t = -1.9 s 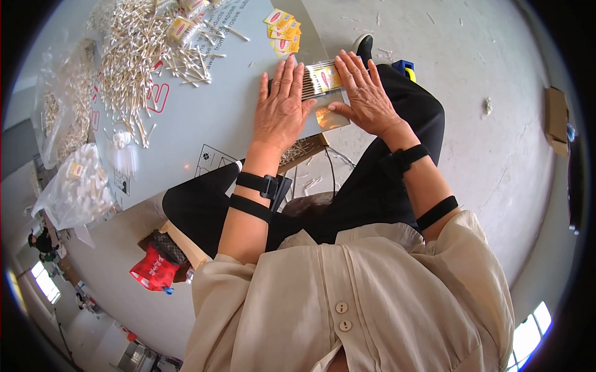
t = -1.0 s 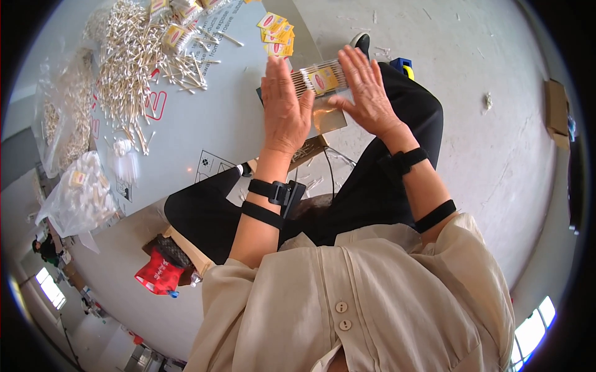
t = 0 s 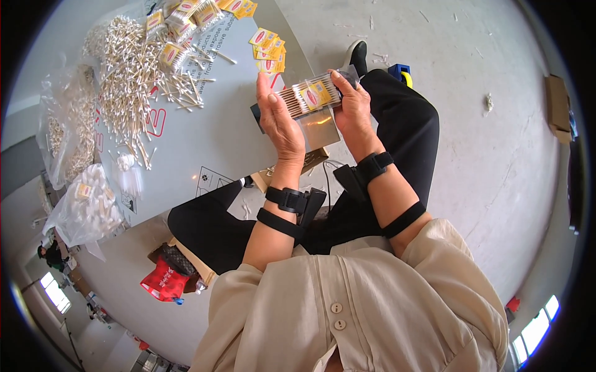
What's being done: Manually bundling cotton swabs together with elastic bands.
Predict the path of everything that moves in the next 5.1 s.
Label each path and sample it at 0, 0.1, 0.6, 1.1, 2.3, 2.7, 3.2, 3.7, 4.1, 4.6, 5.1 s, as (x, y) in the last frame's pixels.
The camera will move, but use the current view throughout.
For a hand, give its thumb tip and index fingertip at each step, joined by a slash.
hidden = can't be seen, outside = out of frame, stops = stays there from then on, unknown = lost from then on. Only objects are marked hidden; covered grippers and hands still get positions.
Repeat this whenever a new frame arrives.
bunch of wooden cotton swabs: hidden hidden hidden hidden (183, 145) (179, 155) (189, 151) (193, 148) (185, 158) (178, 149) (178, 149)
left hand: (271, 95)/(262, 75) (272, 95)/(263, 74) (284, 91)/(276, 69) (279, 91)/(260, 72) (215, 132)/(211, 122) (208, 146)/(199, 127) (224, 135)/(221, 133) (215, 128)/(211, 123) (186, 132)/(182, 130) (206, 120)/(204, 106) (206, 111)/(204, 104)
right hand: (334, 72)/(332, 73) (333, 73)/(333, 73) (333, 73)/(332, 73) (342, 71)/(339, 70) (231, 126)/(231, 116) (238, 132)/(226, 121) (234, 131)/(231, 123) (243, 134)/(238, 120) (242, 134)/(238, 124) (227, 127)/(232, 115) (237, 101)/(238, 94)

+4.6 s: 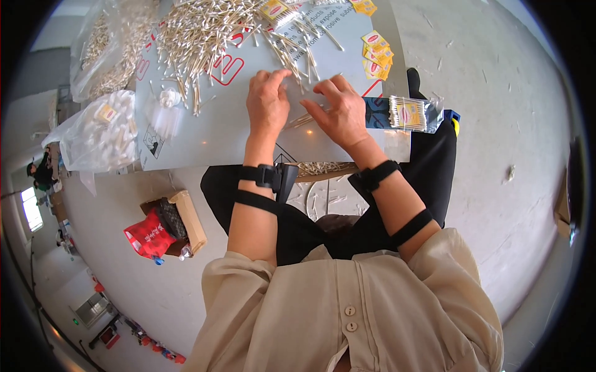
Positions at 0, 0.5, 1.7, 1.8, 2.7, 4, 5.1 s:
left hand: (282, 89)/(288, 75) (284, 81)/(286, 73) (284, 86)/(288, 79) (278, 79)/(283, 71) (277, 75)/(280, 65) (289, 62)/(292, 56) (298, 68)/(294, 63)
right hand: (308, 106)/(317, 96) (324, 85)/(328, 79) (324, 92)/(326, 89) (325, 89)/(326, 86) (331, 84)/(331, 81) (314, 101)/(316, 101) (314, 102)/(318, 102)

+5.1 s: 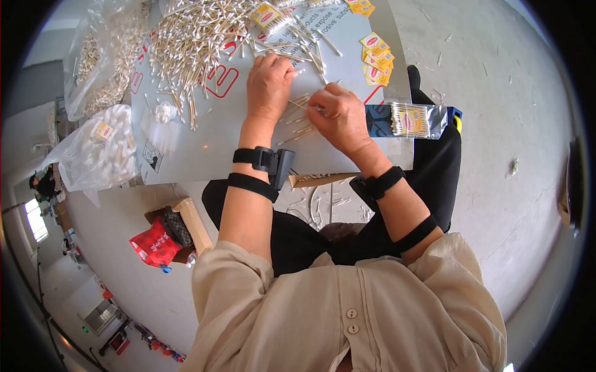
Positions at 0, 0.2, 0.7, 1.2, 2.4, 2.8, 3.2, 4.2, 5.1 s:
bunch of wooden cotton swabs: (298, 115) (298, 115) (319, 120) (327, 129) (327, 137) (322, 128) (321, 134) (351, 143) (360, 137)
left hand: (294, 75)/(290, 70) (300, 90)/(298, 87) (319, 122)/(300, 90) (333, 122)/(290, 94) (311, 125)/(310, 118) (323, 124)/(291, 93) (322, 123)/(286, 95) (308, 103)/(301, 82) (345, 142)/(331, 103)
right hand: (313, 111)/(316, 110) (327, 86)/(334, 83) (321, 97)/(321, 94) (349, 100)/(346, 95) (347, 95)/(330, 87) (349, 94)/(333, 84) (355, 101)/(341, 85) (361, 92)/(345, 79) (379, 99)/(360, 85)

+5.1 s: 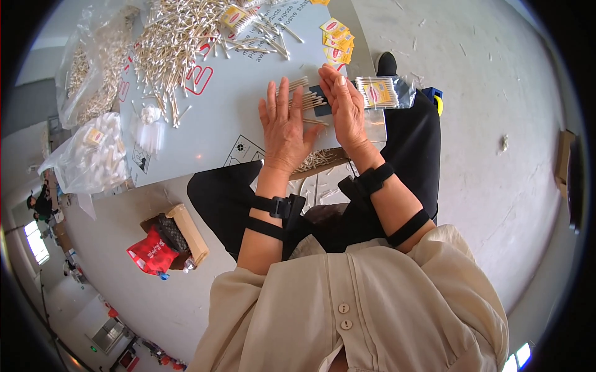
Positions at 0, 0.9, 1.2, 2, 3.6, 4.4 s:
left hand: (317, 124)/(298, 87) (281, 79)/(269, 64) (310, 118)/(282, 77) (311, 119)/(287, 79) (311, 120)/(288, 80) (320, 117)/(296, 78)
right hand: (342, 76)/(324, 68) (335, 64)/(320, 57) (340, 90)/(338, 88) (337, 109)/(332, 104) (333, 99)/(324, 87) (337, 81)/(334, 76)

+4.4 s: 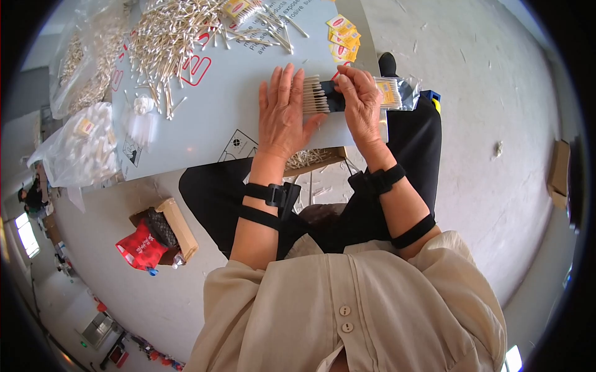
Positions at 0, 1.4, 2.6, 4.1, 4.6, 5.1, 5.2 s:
clear swab packet with yellow label: (388, 93) (388, 93) (388, 93) (388, 93) (388, 93) (388, 93) (404, 95)
bunch of wooden cotton swabs: (312, 95) (330, 96) hidden hidden (355, 92) stops
left hand: (321, 114)/(299, 73) (328, 108)/(317, 73) unknown
right hand: (341, 79)/(338, 73) (363, 94)/(364, 65) (363, 89)/(371, 58) unknown

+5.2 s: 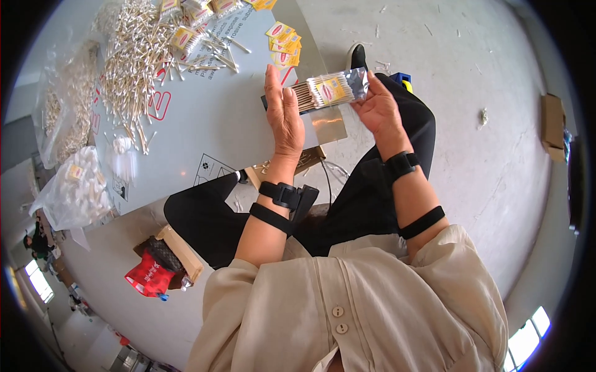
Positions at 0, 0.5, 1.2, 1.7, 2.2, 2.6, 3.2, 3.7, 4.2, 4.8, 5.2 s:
small bunch of loose cotton swabs: hidden hidden hidden (223, 59) (202, 83) (210, 107) (227, 129) (230, 125) (230, 136) (240, 129) (234, 127)
left hand: (290, 88)/(269, 67) (291, 84)/(279, 63) (248, 89)/(233, 70) (213, 67)/(197, 52) (191, 74)/(177, 66) (199, 116)/(196, 101) (214, 144)/(199, 140) (213, 147)/(211, 144) (216, 151)/(214, 149) (234, 140)/(229, 137) (207, 130)/(196, 126)
right hand: (367, 71)/(357, 72) (348, 70)/(341, 70) (381, 72)/(386, 68) (238, 63)/(240, 39) (211, 107)/(207, 74) (236, 122)/(221, 103) (256, 125)/(254, 117) (259, 120)/(257, 117) (245, 121)/(234, 106) (241, 105)/(241, 100) (246, 113)/(245, 111)

